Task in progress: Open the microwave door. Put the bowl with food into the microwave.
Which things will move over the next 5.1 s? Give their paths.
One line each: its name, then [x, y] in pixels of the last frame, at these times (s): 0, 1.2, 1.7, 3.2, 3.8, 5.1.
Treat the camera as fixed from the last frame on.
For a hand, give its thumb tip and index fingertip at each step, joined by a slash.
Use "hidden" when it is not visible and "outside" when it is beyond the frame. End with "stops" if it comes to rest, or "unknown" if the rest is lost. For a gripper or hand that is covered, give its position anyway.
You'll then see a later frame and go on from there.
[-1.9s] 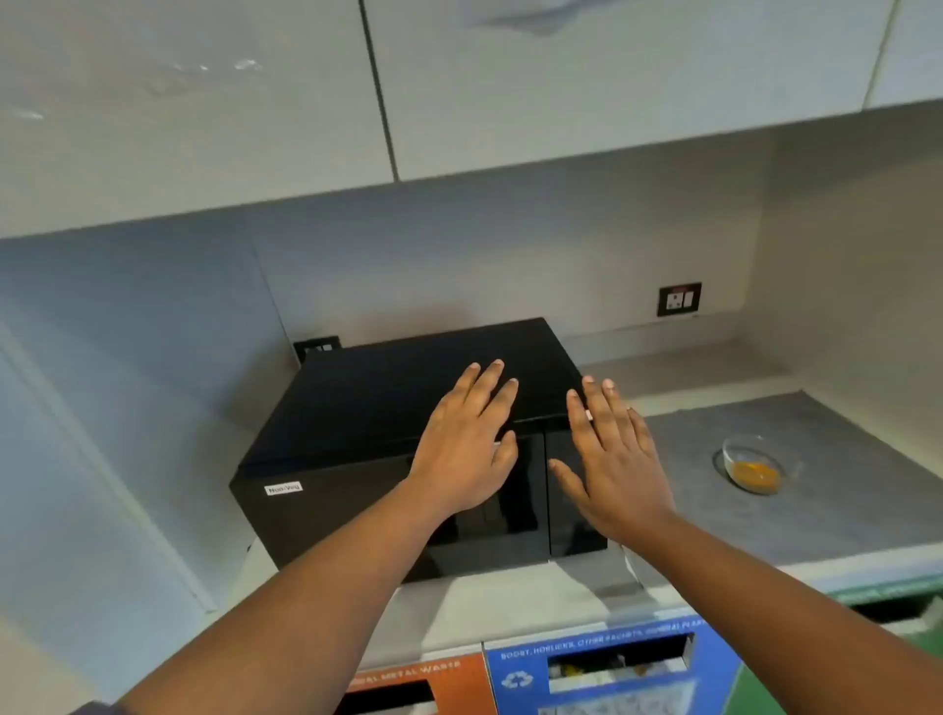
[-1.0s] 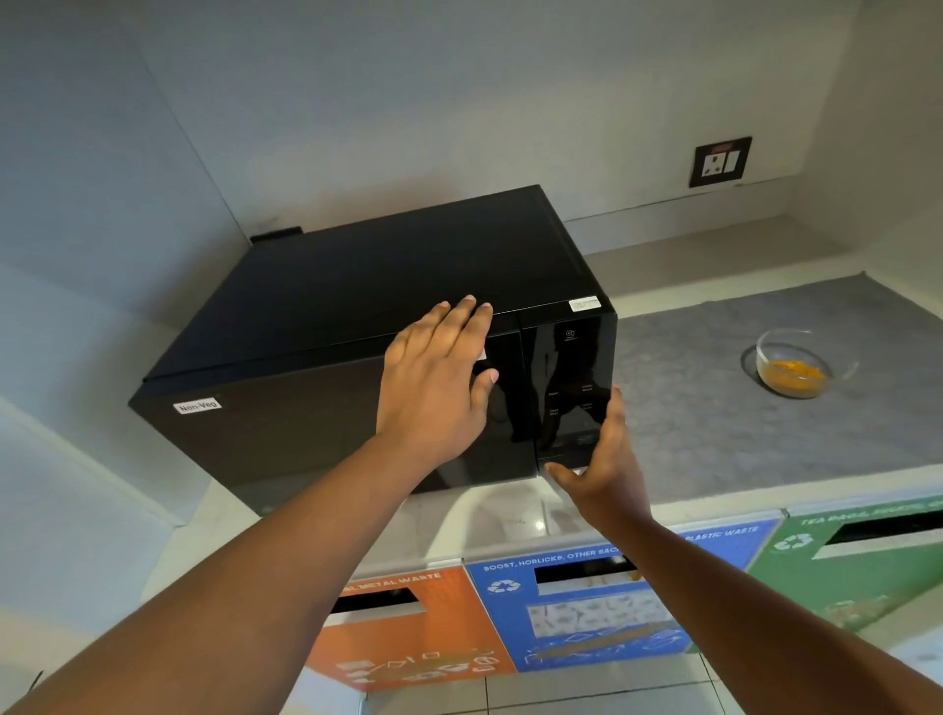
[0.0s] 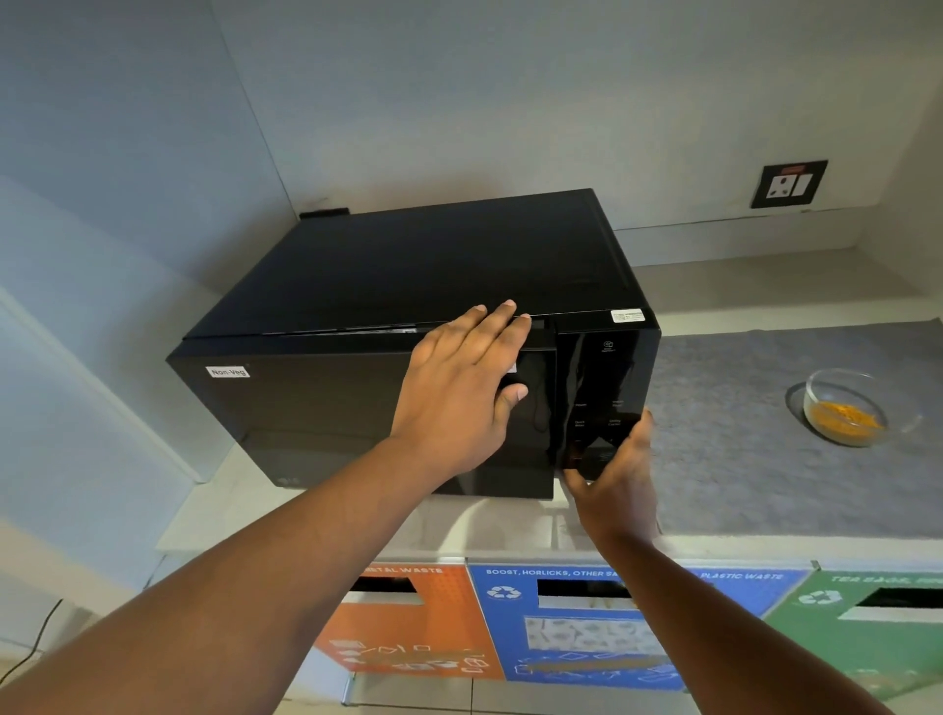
black microwave door: [379, 419] [361, 509] [312, 573] [183, 617] [160, 518] [160, 518]
left hand: [517, 383]/[516, 315] [449, 465]/[446, 488] [283, 463]/[233, 380] [165, 483]/[155, 383] [290, 404]/[272, 318] [805, 377]/[789, 375]
right hand: [556, 465]/[638, 404] [507, 396]/[505, 305] [479, 396]/[485, 299] [438, 398]/[452, 303] [422, 394]/[459, 303] [937, 401]/[903, 395]

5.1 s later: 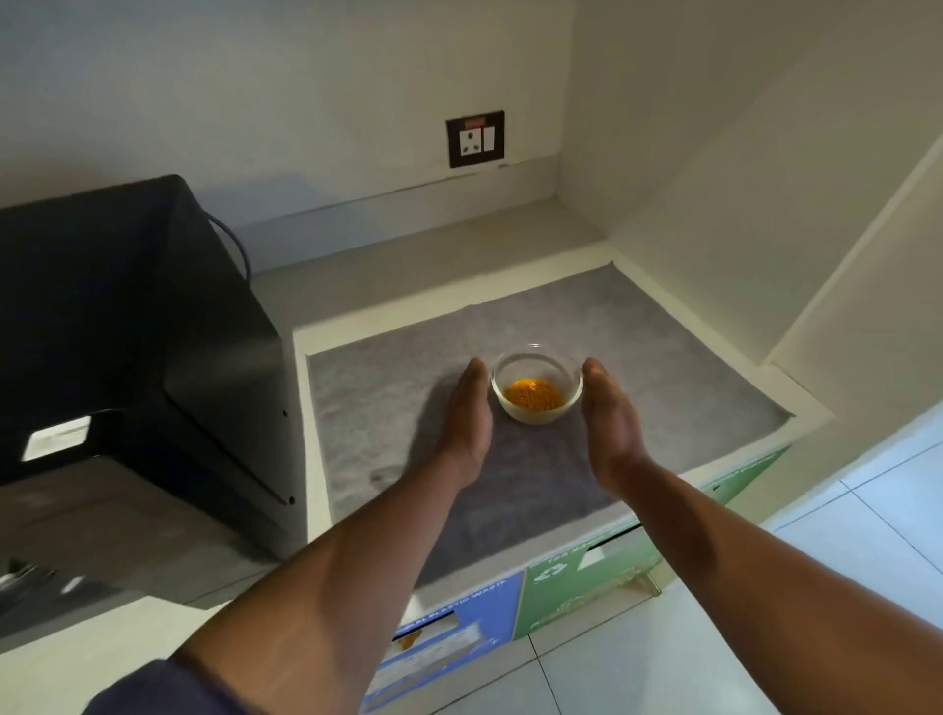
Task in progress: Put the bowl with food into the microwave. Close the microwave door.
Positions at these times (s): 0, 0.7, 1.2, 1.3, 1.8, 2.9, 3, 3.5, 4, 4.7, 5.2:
glass bowl with orange food: [536, 385] [519, 418] [295, 632] [178, 702] outside outside outside outside stops
left hand: [481, 371]/[478, 364] [466, 409]/[498, 413] [132, 694]/outside outside outside outside outside outside outside outside outside
right hand: [585, 371]/[564, 368] [564, 421]/[541, 410] [328, 684]/[330, 624] outside/[182, 700] outside outside outside outside outside outside outside

